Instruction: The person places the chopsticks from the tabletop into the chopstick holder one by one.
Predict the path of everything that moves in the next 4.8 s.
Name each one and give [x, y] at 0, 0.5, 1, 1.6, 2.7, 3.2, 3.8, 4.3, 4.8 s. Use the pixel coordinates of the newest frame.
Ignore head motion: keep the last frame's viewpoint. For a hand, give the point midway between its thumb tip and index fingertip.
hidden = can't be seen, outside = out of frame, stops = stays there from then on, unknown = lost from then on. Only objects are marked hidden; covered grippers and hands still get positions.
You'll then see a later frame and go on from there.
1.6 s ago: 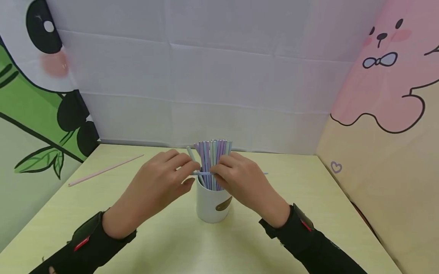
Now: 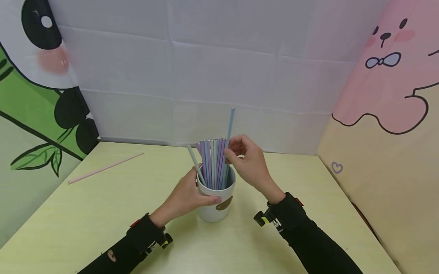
pink chopstick: [106, 168] [106, 168] [106, 168] [106, 168] [107, 170] [110, 169] [150, 139] [200, 157] [217, 170]
left hand: [209, 179] [210, 179] [209, 180] [153, 161] [98, 172] [104, 170] [136, 145] [170, 159] [191, 169]
right hand: [220, 149] [220, 150] [221, 150] [219, 171] [217, 195] [218, 195] [221, 187] [219, 170] [205, 172]

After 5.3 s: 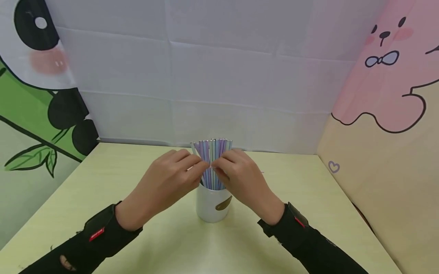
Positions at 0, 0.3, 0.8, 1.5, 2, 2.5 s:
pink chopstick: [218, 167] [214, 148] [230, 133] [229, 141] [218, 162] hidden
left hand: [194, 170] [194, 186] [196, 184] [208, 182] [206, 182] [202, 183]
right hand: [209, 169] [214, 156] [223, 141] [219, 148] [214, 152] [227, 151]

